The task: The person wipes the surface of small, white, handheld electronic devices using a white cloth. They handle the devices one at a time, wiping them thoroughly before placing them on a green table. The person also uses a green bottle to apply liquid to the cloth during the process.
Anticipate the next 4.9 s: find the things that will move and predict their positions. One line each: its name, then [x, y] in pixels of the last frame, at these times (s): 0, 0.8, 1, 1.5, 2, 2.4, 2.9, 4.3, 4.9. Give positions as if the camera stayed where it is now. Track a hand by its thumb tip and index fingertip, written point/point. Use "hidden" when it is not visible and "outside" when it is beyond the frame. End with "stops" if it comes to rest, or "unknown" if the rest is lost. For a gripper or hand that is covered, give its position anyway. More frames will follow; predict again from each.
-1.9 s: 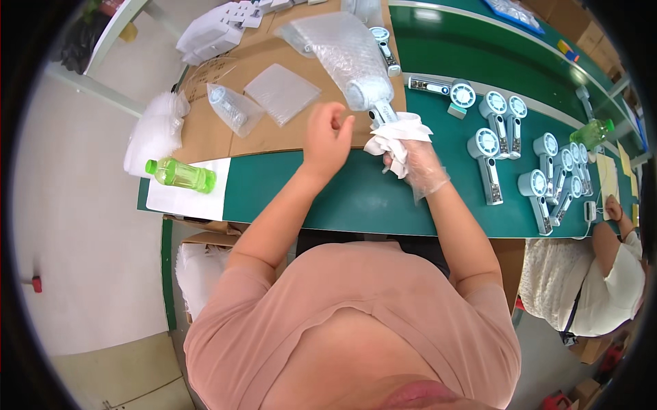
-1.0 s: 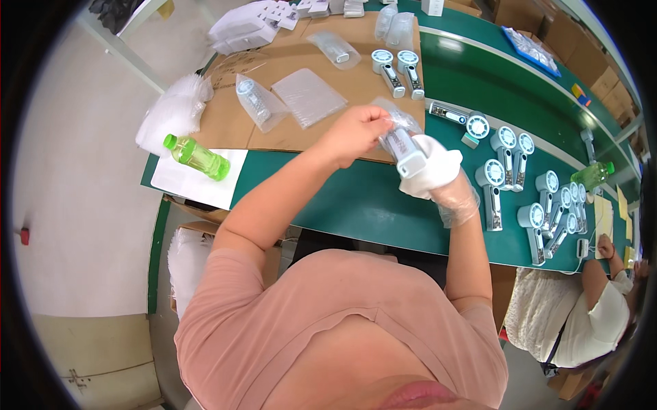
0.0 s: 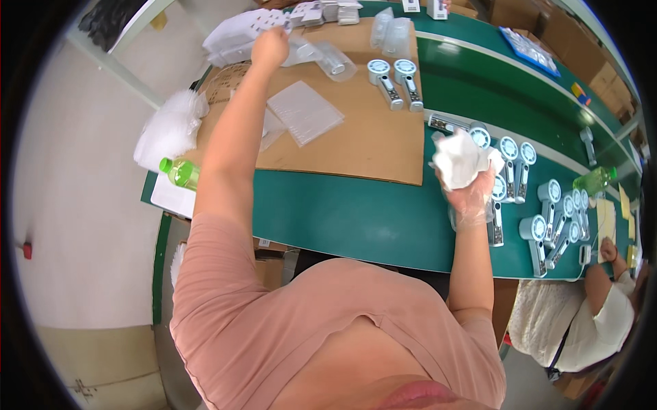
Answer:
white wiping cloth: [464, 159] [466, 159] [379, 170] [422, 162] [405, 179] [410, 175] [406, 180] [415, 185] [438, 178]
pale blue handheld fan: [298, 51] [297, 66] stops
clear bubble wrap pouch: [296, 51] [294, 65] stops
pale blue handheld fan: [384, 82] [394, 163] [377, 191] [396, 150] [410, 141] [399, 137] [380, 156] [396, 147] [384, 176]
clear bubble wrap pouch: [305, 112] [305, 112] [305, 112] [305, 112] [305, 112] [304, 110] [338, 126] [381, 131] [385, 163]
left hand: [285, 36]/[282, 37] [374, 179]/[371, 163] [380, 206]/[375, 196] [398, 191]/[395, 180] [406, 217]/[407, 217] [314, 127]/[308, 125] [358, 139]/[359, 142] [382, 132]/[384, 135] [378, 104]/[378, 111]
right hand: [488, 150]/[459, 132] [450, 161]/[456, 126] [385, 164]/[393, 137] [427, 150]/[403, 139] [387, 177]/[394, 157] [392, 167]/[395, 156] [397, 171]/[396, 167] [398, 177]/[395, 167] [423, 171]/[434, 149]

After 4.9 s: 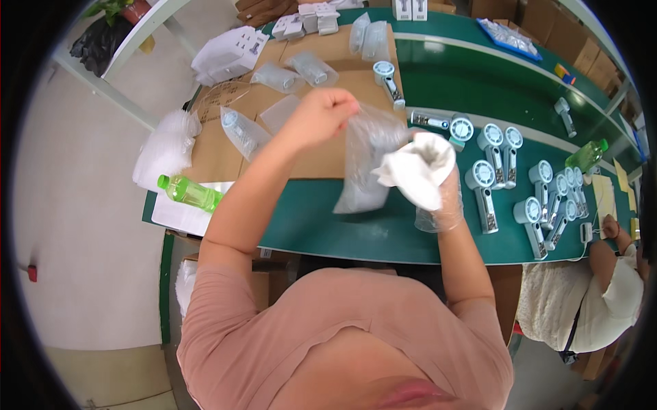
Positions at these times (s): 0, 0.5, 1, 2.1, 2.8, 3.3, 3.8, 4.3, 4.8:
white wiping cloth: [419, 169] [437, 151] [438, 142] [440, 146] [404, 180] [398, 169] [403, 179] [391, 182] [393, 180]
pale blue handheld fan: [368, 174] [311, 63] [313, 71] stops
clear bubble wrap pouch: [368, 162] [312, 60] [311, 70] stops
pale blue handheld fan: [388, 83] [388, 83] [366, 96] [397, 127] [428, 135] [411, 127] [391, 140] [367, 152] [383, 143]
clear bubble wrap pouch: [280, 113] [280, 113] [280, 113] [280, 113] [280, 113] [317, 131] [331, 130] [325, 130] [344, 96]
left hand: [353, 105]/[355, 113] [350, 65]/[341, 59] [364, 98]/[365, 105] [390, 151]/[393, 145] [372, 175]/[375, 176] [325, 135]/[319, 135] [350, 150]/[347, 142] [349, 138]/[350, 143] [381, 147]/[383, 142]
right hand: [403, 164]/[411, 142] [447, 136]/[427, 131] [463, 136]/[438, 124] [452, 142]/[439, 127] [405, 162]/[399, 152] [394, 160]/[391, 153] [398, 164]/[394, 158] [384, 169]/[383, 172] [388, 163]/[385, 164]

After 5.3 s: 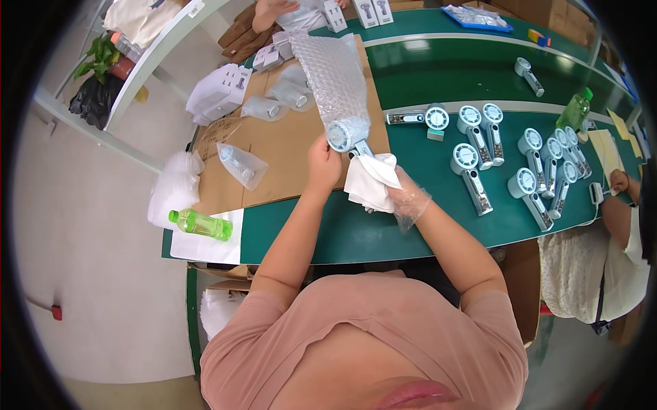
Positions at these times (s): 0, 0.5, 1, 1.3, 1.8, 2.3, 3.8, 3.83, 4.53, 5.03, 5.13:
white wiping cloth: [371, 181] [373, 178] [379, 164] [373, 181] [370, 184] [372, 183] [359, 206] [359, 203] [389, 155] [392, 159] [381, 175]
pale blue handheld fan: [352, 140] [349, 137] [370, 129] [360, 151] [358, 154] [360, 156] [345, 167] [346, 166] [311, 73] [324, 69] [324, 69]
clear bubble wrap pouch: [334, 85] [338, 87] [365, 106] [345, 122] [340, 125] [332, 123] [349, 180] [349, 177] [306, 66] [323, 67] [323, 67]
left hand: [344, 145]/[343, 130] [332, 134]/[331, 124] [347, 150]/[343, 138] [349, 151]/[345, 137] [341, 146]/[340, 143] [358, 153]/[354, 152] [332, 154]/[331, 160] [331, 152]/[330, 159] [316, 74]/[314, 72] [408, 126]/[406, 96] [408, 116]/[406, 92]
right hand: [369, 163]/[360, 165] [375, 157]/[360, 164] [378, 152]/[372, 148] [370, 178]/[381, 169] [375, 187]/[379, 173] [377, 186]/[383, 175] [360, 201]/[361, 194] [361, 201]/[361, 192] [387, 146]/[387, 138] [400, 142]/[379, 141] [381, 164]/[368, 161]

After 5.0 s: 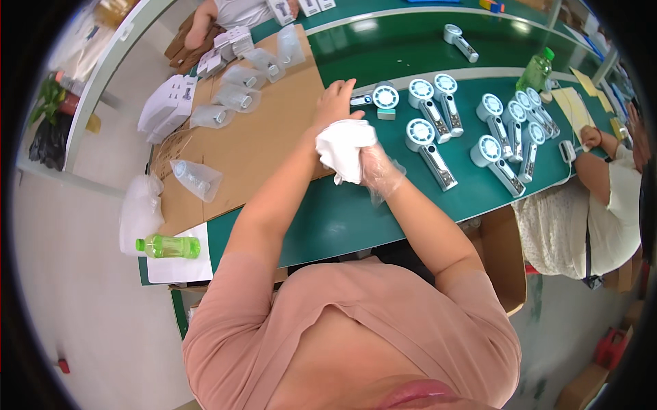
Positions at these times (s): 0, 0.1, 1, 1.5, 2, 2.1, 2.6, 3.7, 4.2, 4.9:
white wiping cloth: [344, 148] [335, 165] [343, 146] [365, 136] [348, 149] [336, 163] [347, 150] [352, 149] [350, 154] [351, 154]
pale blue handheld fan: [429, 151] [429, 151] [303, 99] [338, 141] [354, 183] [369, 183] [340, 144] [351, 105] [342, 110] [341, 114]
pale blue fan in bubble pouch: [195, 179] [195, 179] [195, 179] [195, 179] [195, 179] [195, 179] [195, 179] [195, 179] [195, 179] [193, 144]
left hand: [359, 110]/[353, 79] [356, 100]/[351, 75] [277, 138]/[274, 100] [331, 173]/[327, 149] [332, 206]/[336, 188] [340, 206]/[348, 195] [348, 175]/[347, 174] [232, 201]/[230, 197] [201, 194]/[187, 192] [226, 138]/[213, 138]
right hand: [349, 129]/[328, 131] [332, 155]/[319, 153] [345, 126]/[329, 130] [354, 123]/[356, 102] [348, 149]/[336, 158] [339, 159]/[326, 165] [344, 141]/[337, 138] [344, 149]/[342, 141] stops

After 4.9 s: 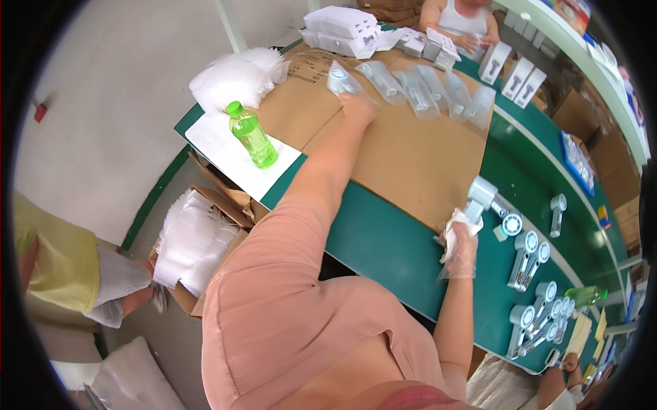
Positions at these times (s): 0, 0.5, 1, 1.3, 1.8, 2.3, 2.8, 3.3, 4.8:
pale blue handheld fan: [478, 200] [477, 197] [479, 198] [478, 195] [477, 195] [480, 196] [479, 194] [479, 194] [449, 196]
pale blue fan in bubble pouch: [347, 84] [385, 86] stops
stack of white bubble wrap pouches: [237, 79] [237, 79] [245, 81] [300, 89] [321, 94] [319, 93] [317, 95] [318, 94] [347, 107]
left hand: [370, 108]/[359, 95] [288, 74]/[280, 67] [294, 81]/[293, 82] [367, 101]/[368, 96] [332, 131]/[328, 120] [327, 111]/[321, 113] [318, 107]/[305, 99] [315, 90]/[322, 87] [426, 189]/[425, 186]

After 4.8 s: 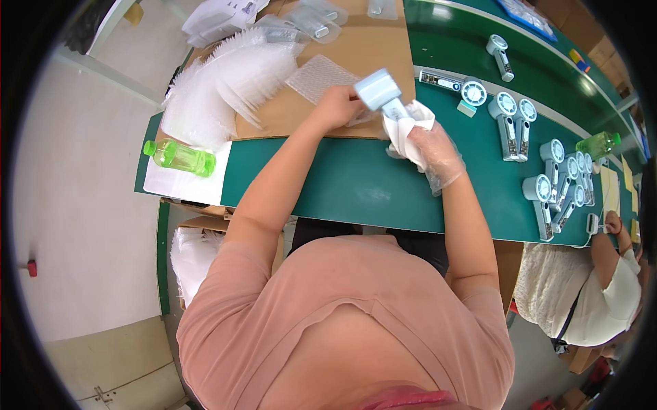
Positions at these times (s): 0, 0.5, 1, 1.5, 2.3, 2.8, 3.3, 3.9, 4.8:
white wiping cloth: [408, 133] [393, 134] [393, 129] [388, 132] [409, 157] [457, 122] [443, 116] [412, 118] [427, 104]
pale blue handheld fan: [383, 96] [383, 114] [380, 85] [384, 99] [382, 120] [404, 129] [349, 13] hidden hidden
clear bubble wrap pouch: [324, 82] [341, 74] [370, 32] [383, 77] [375, 129] [404, 124] [350, 11] hidden hidden
pale blue handheld fan: [500, 55] [500, 55] [500, 55] [500, 55] [500, 55] [500, 55] [500, 55] [502, 51] [475, 24]
left hand: [363, 103]/[363, 101] [378, 105]/[374, 106] [358, 80]/[361, 71] [366, 95]/[364, 89] [367, 97]/[367, 106] [402, 93]/[397, 96] [336, 5]/[331, 6] [499, 78]/[498, 61] [425, 6]/[430, 11]
right hand: [403, 124]/[398, 109] [389, 123]/[383, 127] [394, 108]/[377, 111] [381, 114]/[371, 120] [394, 154]/[404, 141] [449, 109]/[450, 103] [464, 108]/[447, 93] [425, 93]/[404, 89] [457, 92]/[427, 80]

